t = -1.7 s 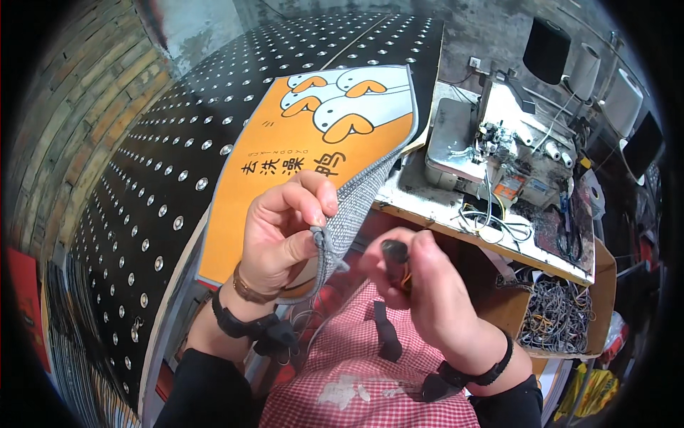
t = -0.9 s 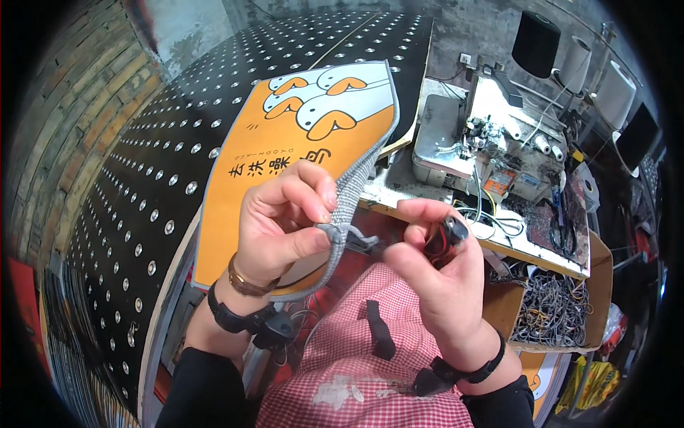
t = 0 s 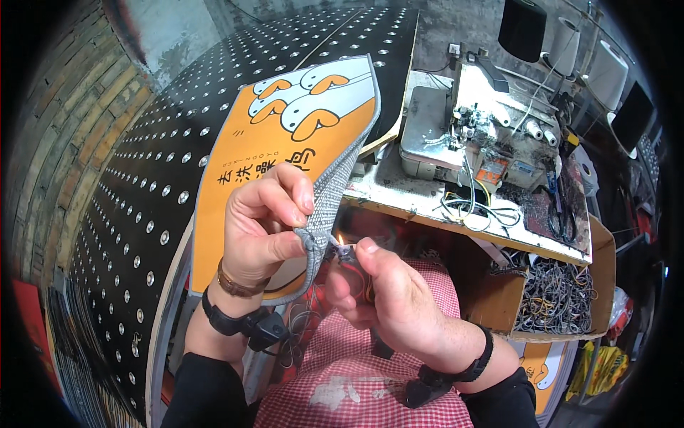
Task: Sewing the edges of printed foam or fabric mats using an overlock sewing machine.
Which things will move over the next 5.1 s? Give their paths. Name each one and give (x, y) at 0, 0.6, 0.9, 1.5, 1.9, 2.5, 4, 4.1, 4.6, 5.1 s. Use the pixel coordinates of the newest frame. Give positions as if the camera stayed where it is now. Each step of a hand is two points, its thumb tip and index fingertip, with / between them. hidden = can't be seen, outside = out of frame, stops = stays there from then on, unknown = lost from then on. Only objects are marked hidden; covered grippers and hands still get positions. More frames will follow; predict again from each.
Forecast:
orange duck-print mat: (280, 166) (280, 166) (278, 165) (244, 166) (240, 170) (305, 211) (496, 375) (497, 373) hidden hidden
lighter: (353, 267) (348, 269) (342, 275) (299, 271) (356, 293) (395, 145) hidden hidden hidden hidden
left hand: (308, 256)/(295, 224) (310, 259)/(297, 227) (309, 258)/(297, 226) (269, 231)/(253, 230) (261, 248)/(253, 237) (216, 274)/(235, 261) (311, 249)/(313, 229) (286, 249)/(286, 228) (61, 308)/(50, 304) (38, 319)/(46, 325)
right hand: (365, 235)/(345, 297) (360, 235)/(344, 300) (358, 240)/(336, 296) (307, 285)/(321, 262) (320, 272)/(307, 230) (379, 161)/(380, 141) (479, 414)/(478, 415) (484, 408)/(485, 408) (479, 309)/(480, 305) (457, 272)/(458, 271)

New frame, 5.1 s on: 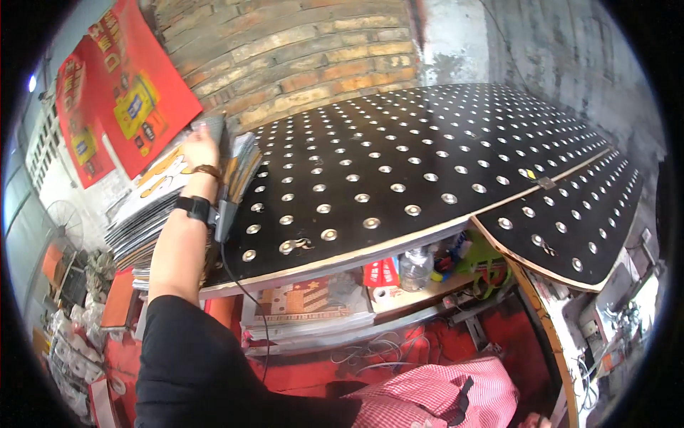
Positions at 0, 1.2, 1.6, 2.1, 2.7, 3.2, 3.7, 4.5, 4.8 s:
orange duck-print mat: (171, 166) (515, 294) (525, 298) (541, 282) (574, 255) (592, 237) (577, 222) (541, 292) (530, 306)
lighter: hidden (584, 358) (597, 354) (568, 385) (570, 395) (596, 356) (572, 320) (598, 339) (590, 352)
left hand: (208, 123)/(209, 136) (408, 257)/(425, 254) (407, 252)/(419, 244) (429, 220)/(437, 214) (490, 190)/(492, 189) (523, 179)/(524, 178) (543, 222)/(540, 193) (457, 245)/(465, 239) (421, 268)/(447, 265)
right hand: (533, 413)/(531, 413) (583, 343)/(579, 342) (596, 339)/(592, 338) (568, 366)/(570, 361) (567, 374)/(572, 369) (596, 346)/(600, 341) (572, 319)/(589, 296) (591, 328)/(602, 321) (588, 343)/(599, 332)

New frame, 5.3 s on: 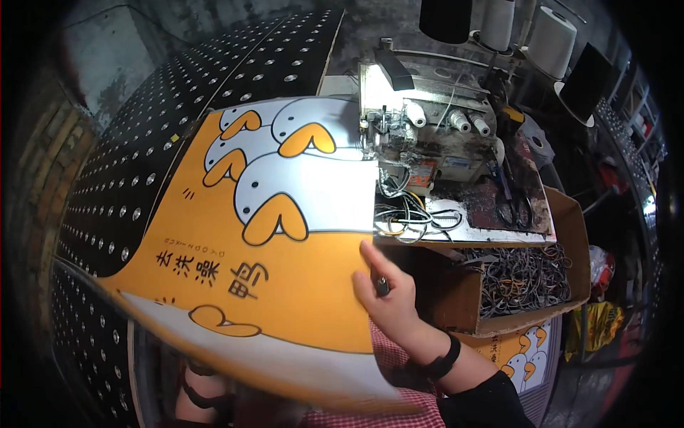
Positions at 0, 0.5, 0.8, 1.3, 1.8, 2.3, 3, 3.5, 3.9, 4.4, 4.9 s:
orange duck-print mat: (246, 257) (259, 210) (267, 179) (274, 136) (288, 105) (248, 118) (236, 247) (245, 217) (249, 176) (260, 131) (257, 106)
lighter: (382, 286) (387, 262) (393, 277) (402, 265) (388, 194) (391, 217) (383, 199) (389, 218) (393, 248) (396, 210) (380, 205)
left hand: (168, 318)/(197, 291) (127, 295)/(139, 273) (138, 258)/(147, 239) (163, 194)/(164, 181) (191, 141)/(193, 133) (174, 198)/(172, 176) (149, 326)/(152, 299) (141, 286)/(140, 267) (148, 231)/(150, 215) (171, 166)/(173, 159) (181, 134)/(172, 128)
right hand: (359, 274)/(366, 243) (362, 251)/(373, 222) (363, 266)/(370, 237) (370, 254)/(372, 241) (376, 192)/(377, 184) (375, 207)/(379, 190) (355, 201)/(361, 176) (361, 215)/(369, 190) (362, 244)/(367, 216) (373, 205)/(372, 202) (359, 194)/(364, 175)

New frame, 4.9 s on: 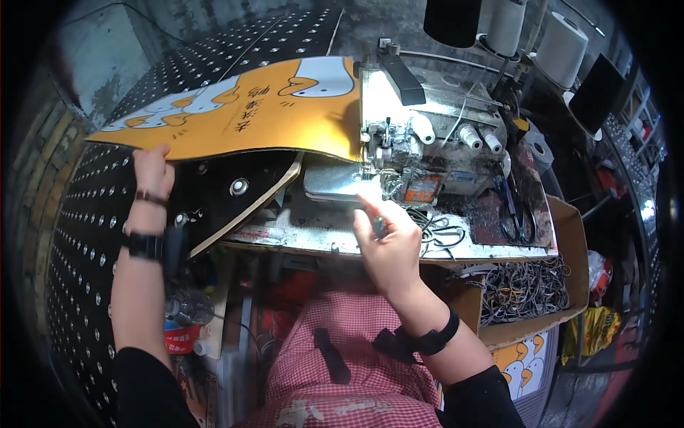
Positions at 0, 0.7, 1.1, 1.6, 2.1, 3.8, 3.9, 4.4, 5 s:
orange duck-print mat: (246, 112) (211, 263) (219, 307) (241, 282) (249, 260) (274, 104) (277, 99) (253, 99) (248, 95)
lighter: (379, 227) (384, 207) (369, 212) (380, 243) (385, 230) (407, 284) (407, 284) (389, 284) (361, 233)
left hand: (166, 145)/(157, 137) (117, 326)/(133, 297) unknown
right hand: (356, 215)/(361, 194) (352, 192)/(359, 182) (345, 215)/(359, 183) (359, 238)/(366, 209) (363, 224)/(368, 204) (381, 271)/(379, 253) (382, 271)/(380, 254) (366, 283)/(367, 273) (347, 204)/(327, 215)

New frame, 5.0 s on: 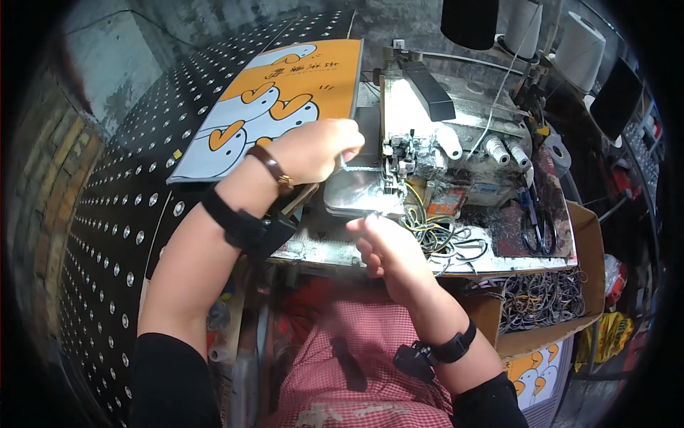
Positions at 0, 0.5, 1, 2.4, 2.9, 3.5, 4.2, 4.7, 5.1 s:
orange duck-print mat: (273, 102) (288, 103) (288, 104) (236, 242) (536, 312) (496, 373) (504, 376) (494, 387) (494, 387)
lighter: (387, 245) (360, 194) (359, 196) (330, 179) hidden hidden hidden hidden (515, 261)
bunch of trimmed edge strips: (444, 238) (444, 238) (444, 238) (444, 238) (444, 238) (444, 238) (444, 238) (456, 239) (510, 266)
left hand: (337, 153)/(349, 153) (334, 169)/(339, 162) (337, 170)/(338, 164) (195, 373)/(240, 355) (270, 388)/(274, 348) (401, 381)/(416, 356) (346, 307)/(344, 278) (446, 276)/(459, 254) (319, 314)/(336, 293)
right hand: (375, 216)/(354, 227) (366, 183)/(349, 208) (368, 180)/(349, 210) (303, 207)/(278, 164) unknown

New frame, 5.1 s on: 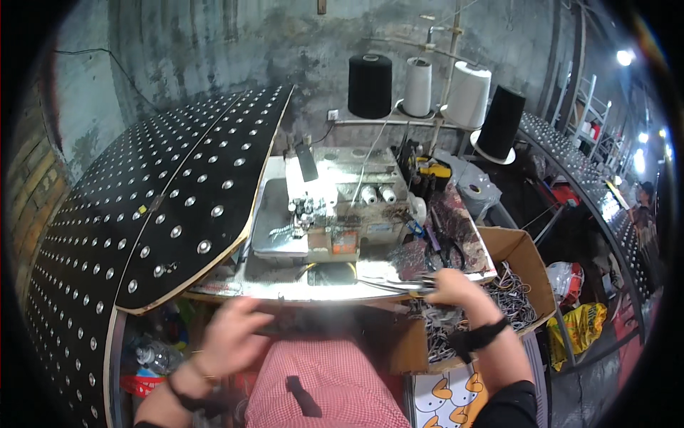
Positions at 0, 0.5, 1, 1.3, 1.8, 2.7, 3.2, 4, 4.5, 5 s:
orange duck-print mat: hidden hidden hidden hidden (109, 320) (195, 322) (198, 296) (202, 226) (210, 191) (160, 280)
lighter: (425, 285) (390, 281) (342, 315) (225, 344) (192, 338) (320, 261) (326, 301) (328, 302) (308, 270) (206, 333)
right hand: (426, 299)/(437, 288) (384, 293)/(401, 283) (340, 321)/(345, 314) (223, 352)/(211, 335) (176, 344)/(183, 347) (301, 260)/(295, 263) (299, 302)/(300, 291) (306, 299)/(305, 292) (298, 267)/(299, 253) (196, 330)/(200, 318)

